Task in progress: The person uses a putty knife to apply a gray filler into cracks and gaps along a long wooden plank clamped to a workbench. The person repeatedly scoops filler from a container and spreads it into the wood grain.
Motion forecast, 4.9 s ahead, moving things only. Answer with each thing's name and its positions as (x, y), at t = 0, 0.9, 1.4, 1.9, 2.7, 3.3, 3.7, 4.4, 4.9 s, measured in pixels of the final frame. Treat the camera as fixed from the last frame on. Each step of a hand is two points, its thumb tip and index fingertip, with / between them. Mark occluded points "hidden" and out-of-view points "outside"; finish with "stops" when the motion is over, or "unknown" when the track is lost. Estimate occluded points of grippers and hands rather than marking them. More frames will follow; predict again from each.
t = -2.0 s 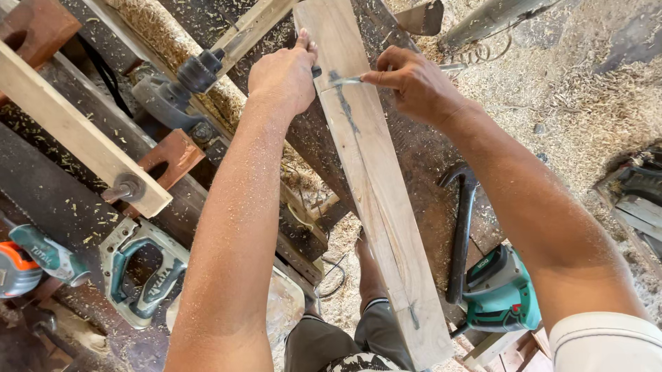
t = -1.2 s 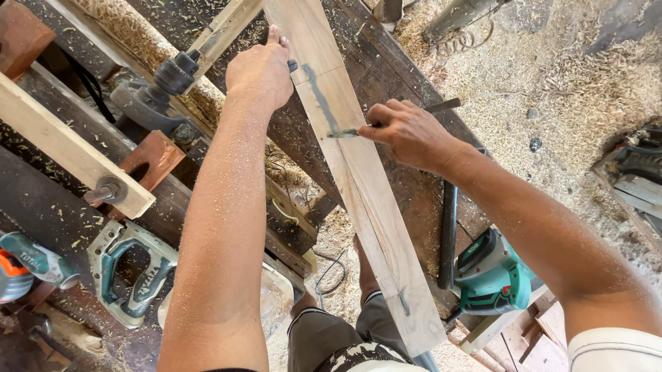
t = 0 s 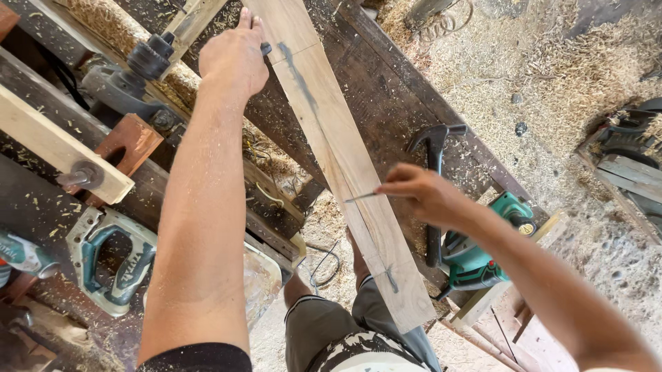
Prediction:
long light wooden plank: (336, 145) (364, 150) (362, 146) (358, 141) (365, 211) (365, 211) (365, 211) (369, 181) (366, 179)
narrow dark putty knife: (398, 189) (404, 279) (404, 276) (396, 271) (302, 323) (296, 323) (288, 324) (402, 281) (393, 267)
small dark-handled screwdriver: (265, 49) (378, 183) (376, 183) (373, 178) (274, 235) (300, 219) (316, 205) (356, 163) (356, 165)
left hand: (241, 58)/(253, 17) (364, 177)/(382, 157) (365, 172)/(377, 151) (368, 169)/(369, 152) (257, 247)/(280, 214) (286, 223)/(303, 192) (291, 206)/(316, 169) (338, 157)/(360, 142) (347, 153)/(360, 136)
right hand: (394, 195)/(371, 194) (381, 275)/(394, 257) (399, 274)/(395, 252) (383, 265)/(383, 243) (301, 336)/(278, 322) (294, 331)/(273, 322) (291, 334)/(269, 329) (393, 274)/(391, 255) (369, 267)/(380, 244)

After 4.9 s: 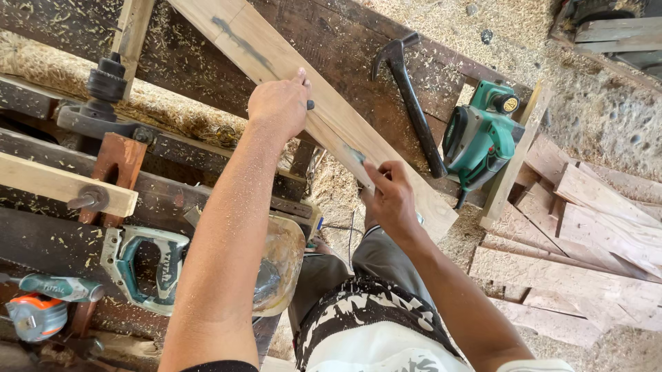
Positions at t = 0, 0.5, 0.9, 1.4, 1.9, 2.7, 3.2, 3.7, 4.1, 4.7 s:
long light wooden plank: (321, 109) (319, 110) (322, 110) (317, 103) (311, 110) (302, 124) (307, 122) (302, 126) (300, 132) (295, 150)
narrow dark putty knife: (385, 182) (377, 176) (373, 174) (367, 167) (371, 148) (346, 124) (344, 112) (351, 101) (354, 83) (295, 76)
small dark-handled screwdriver: (309, 104) (312, 107) (312, 109) (309, 101) (305, 107) (348, 206) (351, 191) (349, 190) (352, 186) (355, 179)
left hand: (295, 94)/(302, 78) (296, 103)/(304, 84) (300, 103)/(303, 89) (297, 106)/(292, 105) (291, 107)/(291, 101) (354, 197)/(344, 191) (357, 183)/(355, 182) (354, 185)/(355, 182) (354, 181)/(357, 182) (359, 175)/(361, 174)
right hand: (364, 191)/(364, 167) (371, 179)/(357, 159) (365, 177)/(353, 155) (360, 171)/(342, 152) (371, 155)/(352, 148) (349, 131)/(330, 128) (344, 122)/(321, 130) (360, 114)/(330, 121) (352, 92)/(328, 99) (292, 111)/(287, 108)

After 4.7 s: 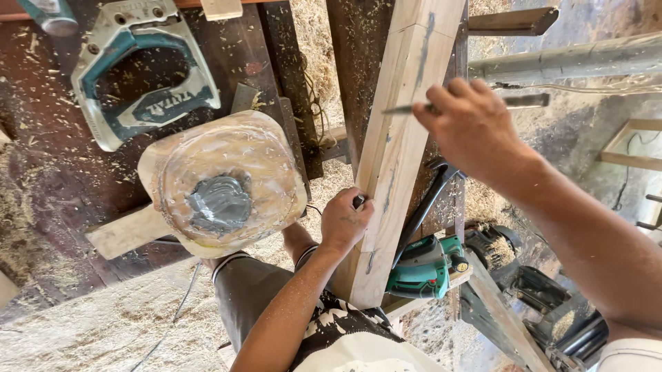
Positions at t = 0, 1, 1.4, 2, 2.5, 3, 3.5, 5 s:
long light wooden plank: (398, 139) (399, 118) (399, 118) (418, 153) (410, 153) (408, 154) (411, 153) (422, 153)
narrow dark putty knife: (465, 104) (292, 185) (308, 209) (455, 177) (416, 247) (405, 248) (427, 247) (428, 226)
small dark-handled screwdriver: (359, 200) (242, 257) (246, 260) (322, 281) (340, 270) (341, 268) stops
left hand: (368, 202)/(366, 202) (251, 244)/(247, 232) (258, 254)/(257, 239) (339, 289)/(327, 260) (362, 288)/(347, 256) stops
right hand: (428, 116)/(422, 109) (302, 202)/(269, 198) (315, 216)/(289, 214) (459, 181)/(456, 165) (411, 254)/(403, 242) (404, 254)/(392, 242) (420, 255)/(404, 242) (421, 230)/(401, 226)

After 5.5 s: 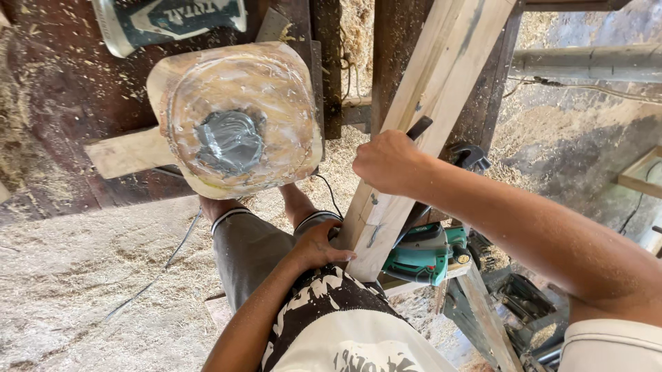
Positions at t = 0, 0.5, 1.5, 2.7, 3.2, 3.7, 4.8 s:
long light wooden plank: (432, 109) (432, 114) (412, 122) (431, 90) (423, 104) (427, 91) (382, 106)
narrow dark putty knife: (398, 148) (416, 161) (469, 156) (444, 115) (449, 79) hidden (449, 151)
small dark-handled screwdriver: (334, 232) (335, 231) (328, 230) (330, 223) hidden hidden (307, 230)
left hand: (353, 258)/(339, 223) (354, 257)/(341, 222) (347, 255)/(338, 223) (348, 251)/(336, 218) (301, 202)/(285, 173) (319, 224)/(311, 192) (323, 259)/(314, 221)
right hand: (380, 174)/(386, 171) (402, 163)/(391, 175) (460, 161)/(448, 153) (429, 149)/(430, 149) (436, 88)/(418, 53) unknown

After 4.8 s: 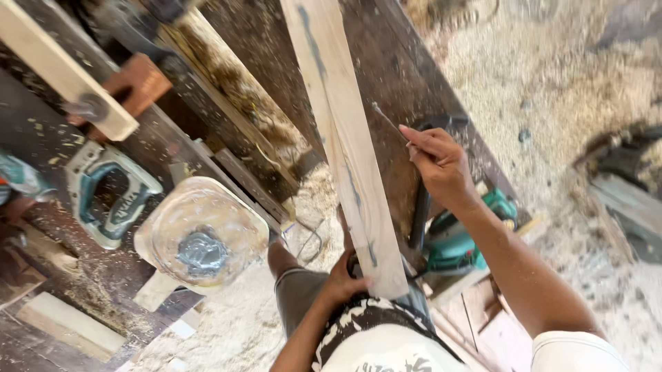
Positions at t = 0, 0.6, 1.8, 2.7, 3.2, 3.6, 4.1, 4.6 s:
long light wooden plank: (343, 134) (345, 148) (356, 155) (356, 155) (356, 155) (356, 155) (362, 151) (360, 150)
narrow dark putty knife: (409, 142) (436, 258) (406, 292) (241, 277) (316, 290) (393, 316) (383, 302) (379, 306)
small dark-handled screwdriver: (354, 266) (359, 274) (302, 307) (200, 322) (217, 326) (334, 168) (343, 176) (342, 172)
left hand: (374, 287)/(362, 252) (380, 290)/(371, 257) (318, 316)/(315, 310) (217, 322)/(216, 302) (239, 323)/(246, 314) (341, 177)/(334, 164) (347, 196)/(338, 179) (347, 194)/(337, 181)
right hand: (415, 155)/(407, 134) (440, 265)/(436, 248) (408, 299)/(404, 281) (252, 286)/(229, 273) (318, 303)/(307, 288) (387, 317)/(393, 298) (377, 307)/(380, 285) (368, 307)/(371, 285)

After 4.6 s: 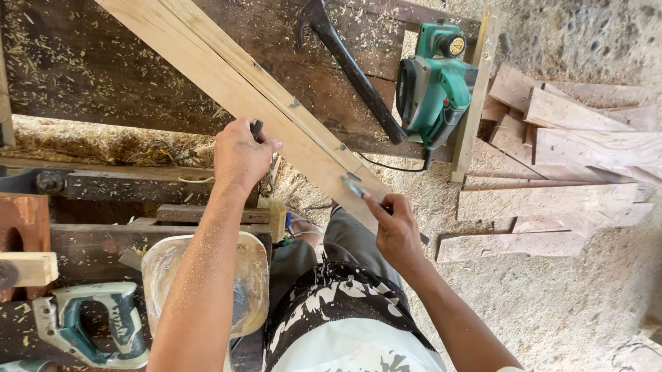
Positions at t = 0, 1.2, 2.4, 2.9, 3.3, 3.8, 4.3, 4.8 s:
long light wooden plank: (253, 98) (233, 86) (214, 82) (242, 131) stops
narrow dark putty knife: (386, 210) (327, 168) (306, 162) (296, 190) (249, 282) (247, 295) (247, 288) (299, 159)
small dark-handled screwdriver: (257, 130) (249, 135) (248, 144) (172, 200) (125, 328) (163, 330) (164, 327) (165, 225)
left hand: (279, 144)/(261, 142) (269, 150)/(253, 145) (267, 153)/(251, 151) (194, 193)/(189, 192) (134, 315)/(131, 307) (170, 332)/(156, 318) (169, 330)/(161, 320) (169, 227)/(152, 210)
right hand: (380, 217)/(365, 199) (332, 184)/(315, 160) (312, 169)/(295, 149) (303, 199)/(276, 188) (274, 283)/(238, 289) (269, 298)/(234, 300) (265, 295)/(238, 302) (300, 169)/(279, 145)

